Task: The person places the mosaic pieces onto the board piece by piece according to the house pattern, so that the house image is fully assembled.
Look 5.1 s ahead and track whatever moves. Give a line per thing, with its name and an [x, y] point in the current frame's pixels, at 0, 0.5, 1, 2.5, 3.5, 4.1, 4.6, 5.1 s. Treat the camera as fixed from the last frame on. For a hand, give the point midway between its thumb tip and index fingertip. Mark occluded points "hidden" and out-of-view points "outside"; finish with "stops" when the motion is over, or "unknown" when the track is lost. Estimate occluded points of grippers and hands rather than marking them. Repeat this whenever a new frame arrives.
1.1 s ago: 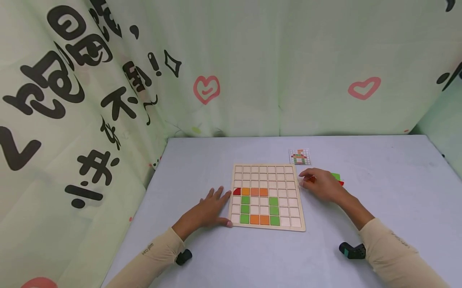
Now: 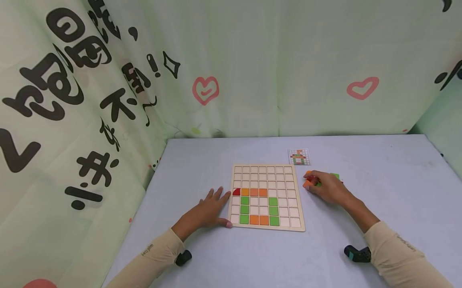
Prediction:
orange square tile: [307, 184] [306, 183] [297, 186] [272, 190] stops
right hand: [310, 181] [309, 182] [302, 186] [278, 190] [278, 191] [284, 187] [312, 176] [314, 177]

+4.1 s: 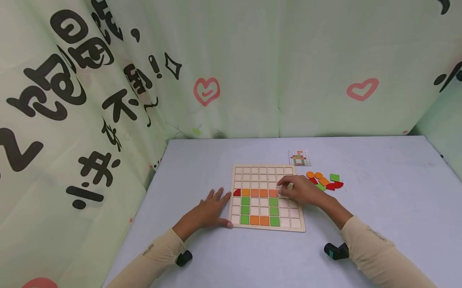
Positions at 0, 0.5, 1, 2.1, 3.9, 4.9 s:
red quarter-circle tile: [313, 181] [313, 181] [311, 181] [313, 184] [302, 188] [284, 191]
right hand: [284, 188] [313, 178] [315, 179] [314, 184] [305, 189] [287, 192]

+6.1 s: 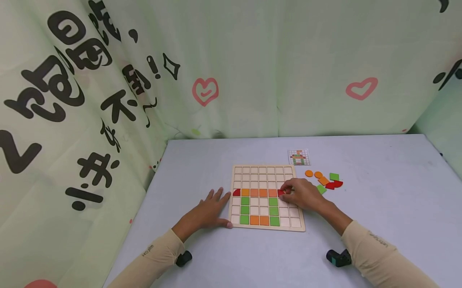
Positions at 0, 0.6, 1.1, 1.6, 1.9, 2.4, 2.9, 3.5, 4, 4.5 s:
right hand: [285, 193] [285, 193] [289, 193] [312, 185] [326, 182] [332, 186] [332, 188] [331, 192] [331, 192] [335, 192]

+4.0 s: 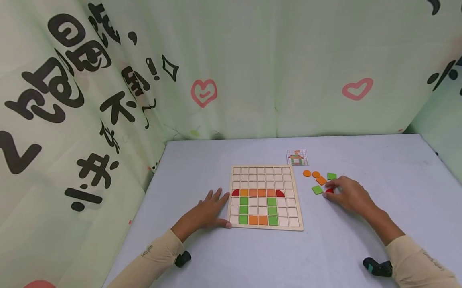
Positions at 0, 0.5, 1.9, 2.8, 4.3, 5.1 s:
red quarter-circle tile: [330, 190] [330, 191] [325, 189] [290, 188] [247, 183] [244, 184]
right hand: [329, 192] [332, 192] [326, 190] [294, 187] [253, 182] [250, 183]

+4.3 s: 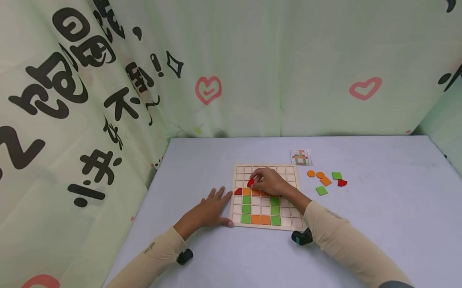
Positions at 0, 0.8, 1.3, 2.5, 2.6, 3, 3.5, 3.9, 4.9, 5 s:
right hand: [256, 182] [253, 182] [253, 182] [309, 174] [316, 173] [335, 173] [339, 175] stops

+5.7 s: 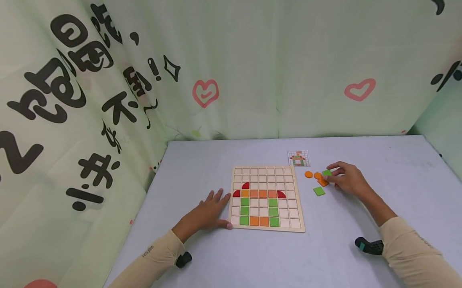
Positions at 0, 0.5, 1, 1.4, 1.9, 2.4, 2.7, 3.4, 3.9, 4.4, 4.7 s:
green square tile: [326, 174] [306, 175] [285, 179] [273, 180] [259, 184] [254, 184] stops
right hand: [329, 173] [311, 174] [291, 178] [279, 180] [265, 183] [260, 184] stops

